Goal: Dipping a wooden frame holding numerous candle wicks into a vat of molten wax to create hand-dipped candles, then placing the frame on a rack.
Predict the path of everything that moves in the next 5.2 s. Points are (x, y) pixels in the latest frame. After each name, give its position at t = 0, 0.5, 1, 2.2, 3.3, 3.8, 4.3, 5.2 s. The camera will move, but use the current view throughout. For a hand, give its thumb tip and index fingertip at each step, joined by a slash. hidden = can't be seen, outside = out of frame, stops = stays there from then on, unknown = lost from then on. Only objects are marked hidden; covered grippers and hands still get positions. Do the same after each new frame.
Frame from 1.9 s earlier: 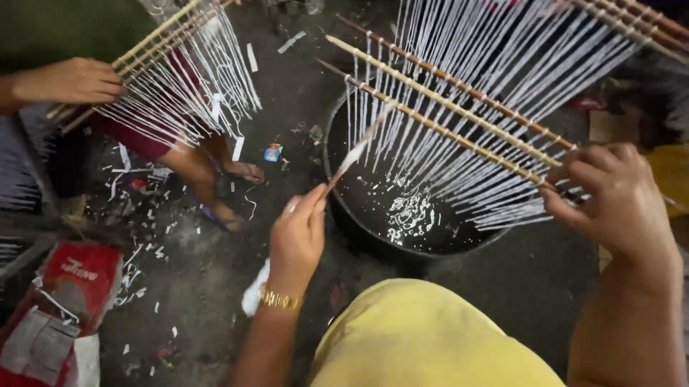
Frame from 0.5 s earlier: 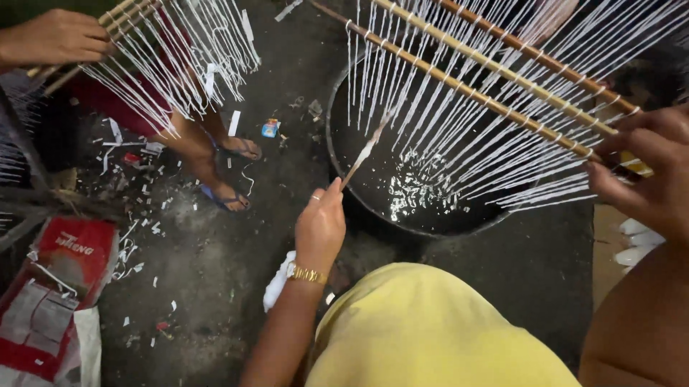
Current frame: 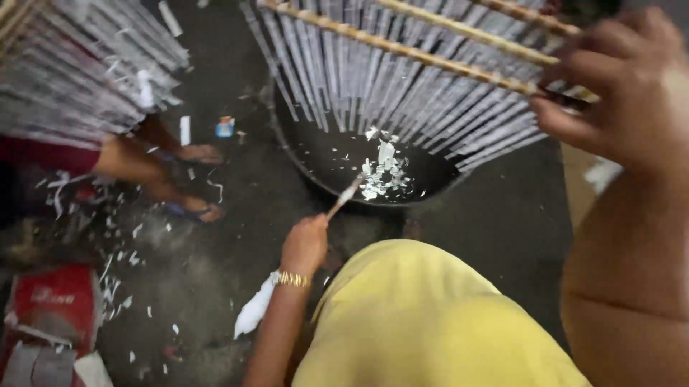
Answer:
bunch of three wooden rods with white wicks: (452, 38) (438, 21) outside (397, 44) (415, 86) hidden hidden outside
wax-coated wooden stick: (332, 213) (409, 192) (431, 172) (324, 227) (241, 231) (273, 287) (312, 271) (379, 242)
left hand: (321, 227)/(323, 232) (389, 214)/(398, 195) (416, 192)/(419, 166) (311, 246)/(319, 235) (260, 234)/(262, 222) (273, 272)/(279, 274) (263, 284)/(265, 277) (400, 250)/(398, 246)
right hand: (528, 94)/(546, 86) (528, 81)/(535, 65) (533, 55)/(541, 41) (499, 103)/(510, 95) (509, 148)/(514, 140) unknown

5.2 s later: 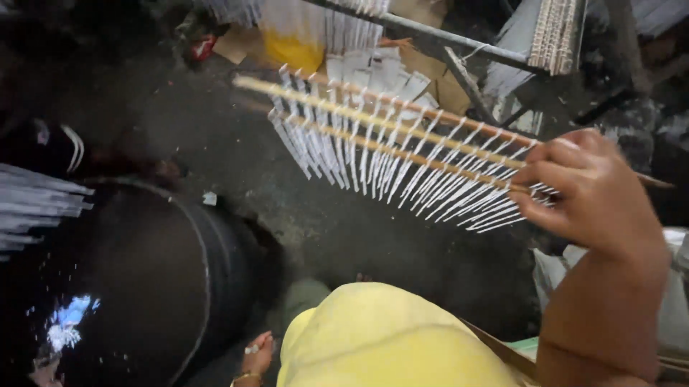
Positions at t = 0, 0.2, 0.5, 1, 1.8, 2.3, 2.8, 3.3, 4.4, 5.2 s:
bunch of three wooden rods with white wicks: (415, 134) (450, 90) (535, 1) outside outside outside outside outside stops
bunch of three wooden rods with white wicks: hidden hidden hidden hidden hidden hidden hidden hidden (540, 17) (535, 32)
wax-coated wooden stick: (253, 348) (255, 317) (255, 234) (237, 69) outside outside outside outside outside outside
left hand: (273, 333)/(273, 327) (269, 308)/(274, 303) (271, 221)/(279, 217) (250, 64)/(259, 66) outside outside outside outside outside outside
right hand: (513, 190)/(518, 183) (539, 152)/(546, 151) (576, 65)/(584, 62) outside outside outside/(409, 3) (395, 7)/(399, 9) outside/(402, 4) (496, 49)/(497, 58) (530, 70)/(532, 75)

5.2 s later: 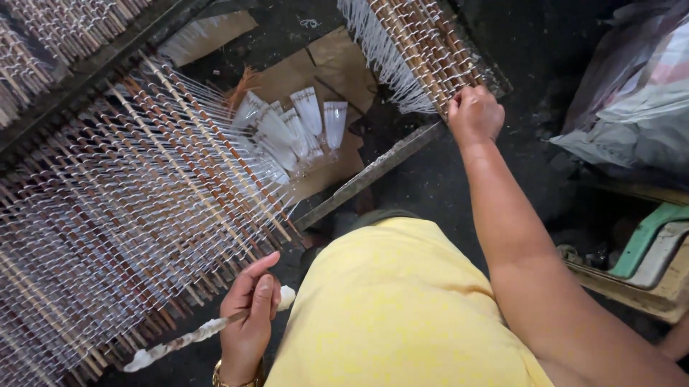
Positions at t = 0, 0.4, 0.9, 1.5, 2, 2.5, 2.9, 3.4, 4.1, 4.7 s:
bunch of three wooden rods with white wicks: (415, 52) (409, 52) (405, 56) (400, 44) (388, 24) (365, 3) (299, 92) (282, 327) outside outside
wax-coated wooden stick: (213, 327) (211, 333) (215, 337) (197, 367) (193, 386) outside outside outside outside outside
left hand: (268, 280)/(275, 255) (265, 282)/(271, 256) (264, 284)/(270, 257) (244, 306)/(250, 277) (230, 327)/(235, 296) (279, 361)/(281, 332) outside outside outside outside
right hand: (451, 99)/(458, 101) (438, 108)/(439, 112) (437, 106)/(440, 107) (401, 88)/(407, 93) (403, 89)/(411, 90) (426, 66)/(431, 61) (434, 121)/(435, 111) (431, 329)/(424, 319) outside outside

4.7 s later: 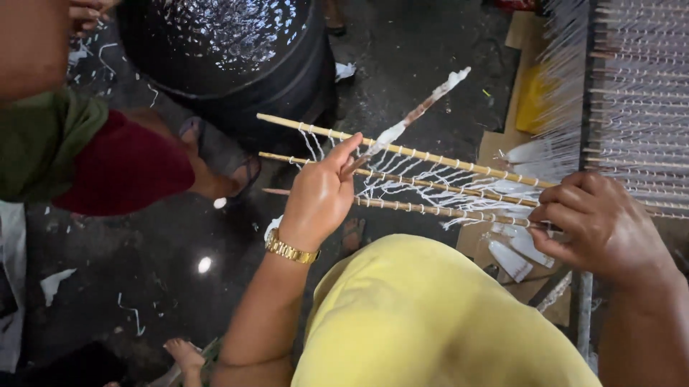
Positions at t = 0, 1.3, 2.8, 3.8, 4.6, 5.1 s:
bunch of three wooden rods with white wicks: (425, 183) (409, 173) (397, 171) (379, 156) (338, 83) (370, 54)
wax-coated wooden stick: (375, 148) (299, 162) (383, 178) (440, 187) (401, 154) (384, 178)
left hand: (345, 175)/(360, 134) (283, 197)/(288, 150) (346, 199)/(357, 153) (395, 189)/(407, 152) (398, 115)/(380, 105) (371, 156)/(369, 150)
right hand: (531, 223)/(539, 220) (526, 219)/(528, 209) (514, 205)/(522, 204) (498, 191)/(503, 190) (505, 171)/(513, 162) (528, 142)/(540, 143)

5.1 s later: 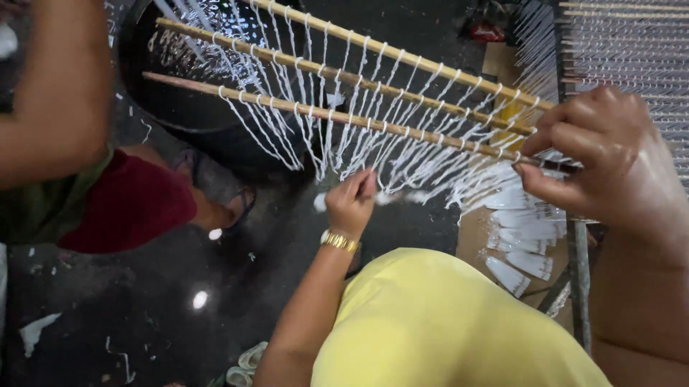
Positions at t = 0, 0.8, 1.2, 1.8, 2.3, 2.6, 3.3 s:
bunch of three wooden rods with white wicks: (371, 86) (375, 126) (370, 131) (365, 131) (337, 71) (362, 45) (417, 136)
wax-coated wooden stick: (385, 198) (392, 176) (420, 191) (441, 206) (487, 212) (419, 248) (356, 166)
left hand: (371, 177)/(370, 173) (370, 192)/(387, 154) (391, 204)/(412, 167) (411, 211)/(438, 175) (457, 194)/(486, 168) (418, 231)/(437, 218) (348, 189)/(350, 158)
right hand: (521, 157)/(532, 158) (494, 182)/(501, 176) (483, 188)/(490, 182) (467, 188)/(472, 180) (472, 145)/(479, 134) (516, 116)/(522, 99) (535, 169)/(536, 153)

